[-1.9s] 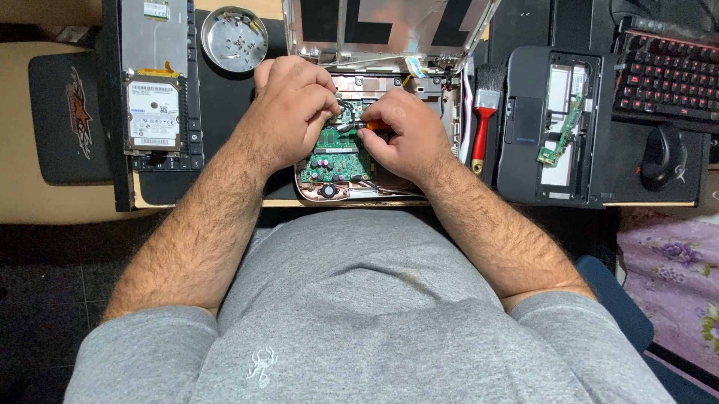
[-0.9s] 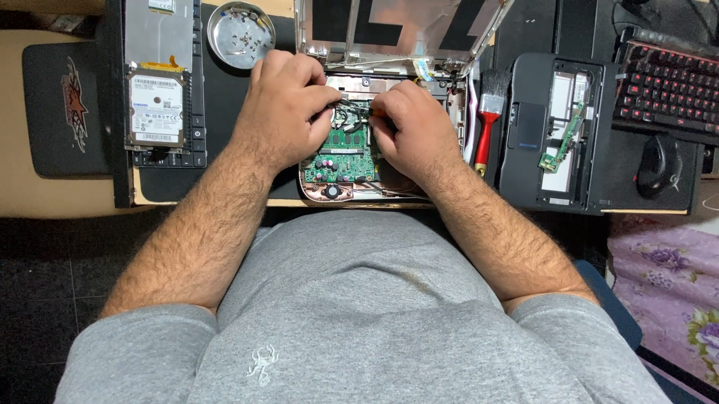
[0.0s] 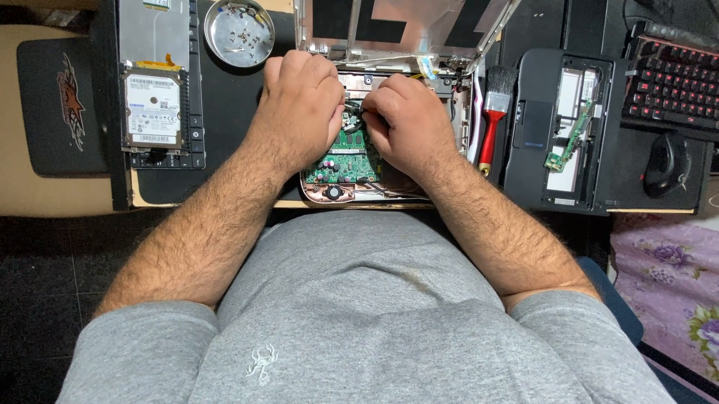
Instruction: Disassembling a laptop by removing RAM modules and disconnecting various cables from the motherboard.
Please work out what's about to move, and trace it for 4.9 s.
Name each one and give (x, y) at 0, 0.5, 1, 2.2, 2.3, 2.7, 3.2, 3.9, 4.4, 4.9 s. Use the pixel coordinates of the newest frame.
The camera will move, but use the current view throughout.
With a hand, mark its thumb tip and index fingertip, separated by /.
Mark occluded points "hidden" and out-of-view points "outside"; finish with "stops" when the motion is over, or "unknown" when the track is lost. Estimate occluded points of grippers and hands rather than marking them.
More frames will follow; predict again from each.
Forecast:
orange-handled screwdriver: hidden hidden hidden (376, 188) (372, 188) (369, 186) (378, 187) (410, 197) (425, 199) (429, 199)
thin black cable: hidden hidden hidden hidden hidden hidden hidden (357, 187) (108, 98) (203, 96)
left hand: (336, 103)/(332, 97) (333, 105)/(332, 96) (337, 113)/(345, 104) (355, 182)/(351, 175) (355, 181)/(350, 177) (358, 178)/(350, 176) (362, 181)/(354, 174) (332, 184)/(328, 183) (88, 115)/(83, 122) (187, 145)/(177, 142)
right hand: (369, 115)/(370, 107) (369, 113)/(370, 106) (385, 110)/(389, 104) (371, 190)/(371, 177) (370, 192)/(375, 177) (369, 186)/(373, 175) (373, 183)/(372, 174) (396, 189)/(398, 176) (401, 193)/(404, 187) (406, 192)/(409, 186)

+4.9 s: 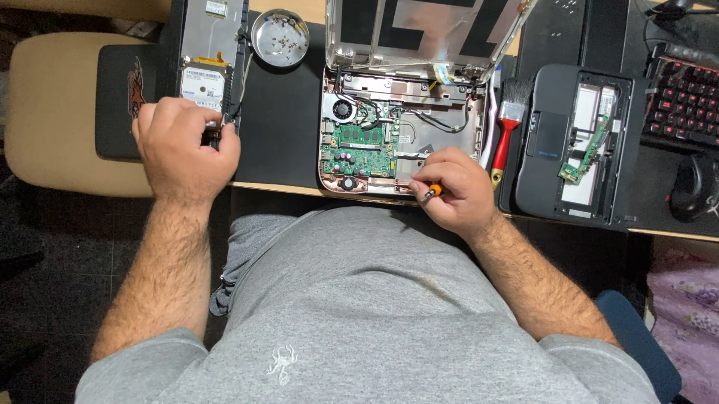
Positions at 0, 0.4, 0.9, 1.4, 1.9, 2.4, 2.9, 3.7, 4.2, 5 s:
orange-handled screwdriver: (435, 191) (436, 168) (426, 154) (388, 153) (410, 145) (410, 146) (408, 145) (410, 145) (407, 143) (416, 133)
green RAM module: (359, 134) (359, 134) (359, 134) (361, 130) (361, 129) (364, 122) (194, 44) (211, 40) stops
left hand: (224, 127)/(216, 122) (271, 147)/(271, 129) (339, 158)/(340, 137) (340, 143)/(335, 137) (342, 141)/(340, 127) (342, 119)/(339, 120) (159, 27)/(170, 21) (182, 25)/(191, 30) (226, 46)/(226, 34) (327, 135)/(329, 110)
right hand: (413, 183)/(416, 177) (431, 172)/(431, 155) (433, 164)/(427, 142) (393, 162)/(384, 141) (403, 153)/(406, 146) (404, 153)/(407, 149) (402, 153)/(407, 154) (404, 152)/(409, 153) (401, 152)/(402, 147) (418, 145)/(421, 135)

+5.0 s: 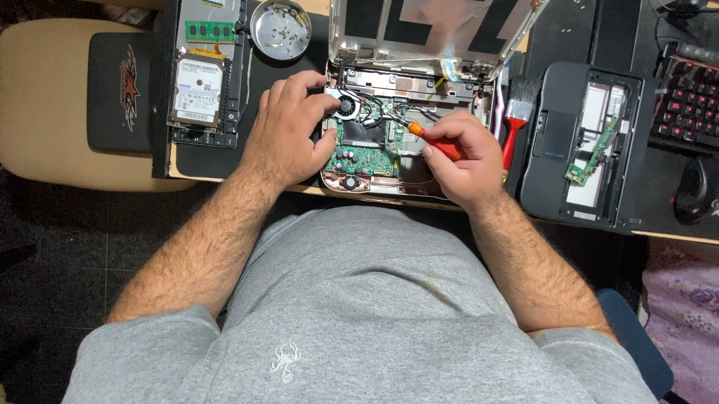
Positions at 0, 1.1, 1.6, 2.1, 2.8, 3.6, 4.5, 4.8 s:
orange-handled screwdriver: (425, 134) (347, 107) (345, 108) (334, 112) (329, 112) hidden hidden hidden
left hand: (331, 133)/(334, 107) (328, 137)/(328, 116) (328, 137)/(328, 117) (341, 121)/(340, 115) (339, 122)/(318, 118) (351, 117)/(337, 114) (346, 124)/(337, 120) (348, 126)/(338, 127)
right hand: (426, 146)/(429, 135) (342, 114)/(338, 90) (340, 112)/(336, 90) (328, 112)/(313, 92) (322, 130)/(313, 97) (333, 115)/(323, 100) (330, 122)/(318, 112) (330, 137)/(324, 114)

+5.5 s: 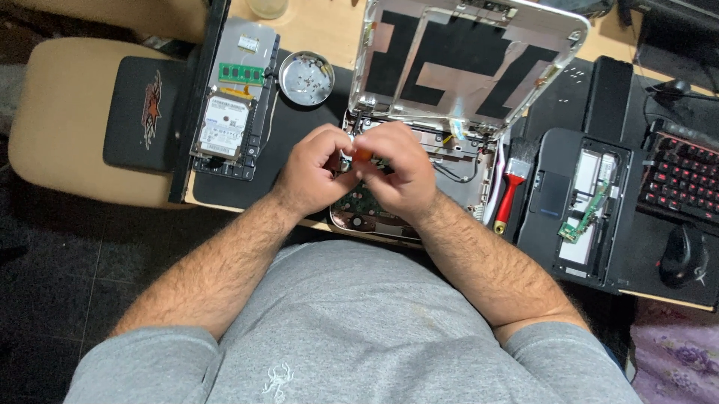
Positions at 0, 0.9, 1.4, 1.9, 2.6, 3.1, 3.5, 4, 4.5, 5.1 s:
orange-handled screwdriver: (362, 155) (377, 134) (360, 116) (358, 117) (357, 118) (352, 111) (351, 114) stops
left hand: (365, 165)/(350, 156) (345, 165)/(344, 136) (346, 161)/(340, 128) (341, 164)/(339, 131) (347, 162)/(341, 132) (355, 160)/(342, 128) (346, 154)/(343, 126) (347, 128)/(346, 132) (353, 130)/(358, 120) (353, 127)/(352, 123)
right hand: (351, 166)/(352, 142) (375, 139)/(381, 116) (362, 121)/(354, 99) (361, 119)/(356, 101) (357, 121)/(355, 104) (342, 116)/(338, 92) (345, 115)/(330, 98) (363, 117)/(336, 106) (358, 117)/(343, 102) (361, 117)/(339, 107)

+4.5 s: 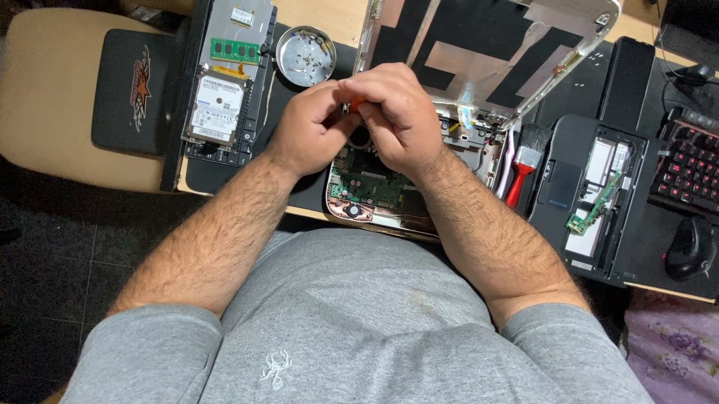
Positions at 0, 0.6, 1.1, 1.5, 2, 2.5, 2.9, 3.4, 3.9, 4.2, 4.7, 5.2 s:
orange-handled screwdriver: (356, 102) (355, 103) (356, 102) (362, 102) (360, 102) (360, 102) (368, 97) (399, 138) (392, 141) (391, 140) stops
left hand: (357, 117)/(362, 105) (357, 113)/(356, 108) (359, 112)/(358, 101) (357, 110)/(361, 99) (345, 104)/(341, 101) (355, 113)/(360, 103) (342, 107)/(351, 98) (355, 148)/(362, 130) (349, 151)/(363, 118) (347, 152)/(364, 120) (348, 155)/(361, 125) (353, 148)/(358, 132)
right hand: (364, 103)/(347, 86) (366, 103)/(343, 91) (359, 108)/(345, 86) (375, 100)/(353, 84) (369, 103)/(354, 85) (357, 110)/(354, 82) (373, 101)/(369, 76) (387, 146)/(378, 129) (383, 140)/(383, 131) (382, 143)/(381, 128) (381, 137)/(384, 132) (378, 144)/(379, 130)

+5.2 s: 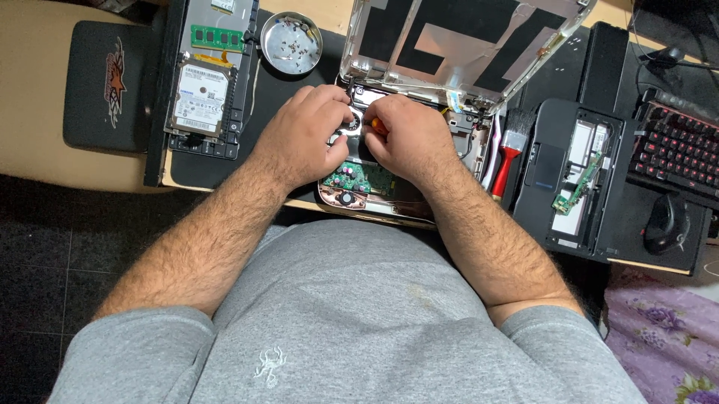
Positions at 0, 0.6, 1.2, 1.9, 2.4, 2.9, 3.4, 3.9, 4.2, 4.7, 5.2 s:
orange-handled screwdriver: (377, 125) (375, 128) (378, 152) (381, 146) (466, 156) (493, 208) (417, 195) (415, 195) (414, 193) hidden hidden
small silver cooling fan: (352, 121) (351, 121) (348, 137) (285, 120) (291, 118) (289, 111) stops
left hand: (343, 137)/(347, 121) (347, 134)/(349, 111) (346, 156)/(342, 127) (285, 136)/(272, 129) (300, 142)/(280, 117) (351, 185)/(362, 148) (351, 184)/(360, 148) (349, 186)/(360, 146) (350, 187)/(361, 148) (372, 201)/(376, 178) (390, 198)/(380, 191)
right hand: (367, 132)/(368, 119) (363, 129)/(364, 115) (359, 146)/(366, 142) (358, 141)/(362, 141) (436, 153)/(436, 148) (476, 215)/(487, 202) (398, 196)/(410, 178) (404, 195)/(413, 182) (402, 194)/(414, 179) (392, 207)/(397, 194) (394, 205)/(391, 192)

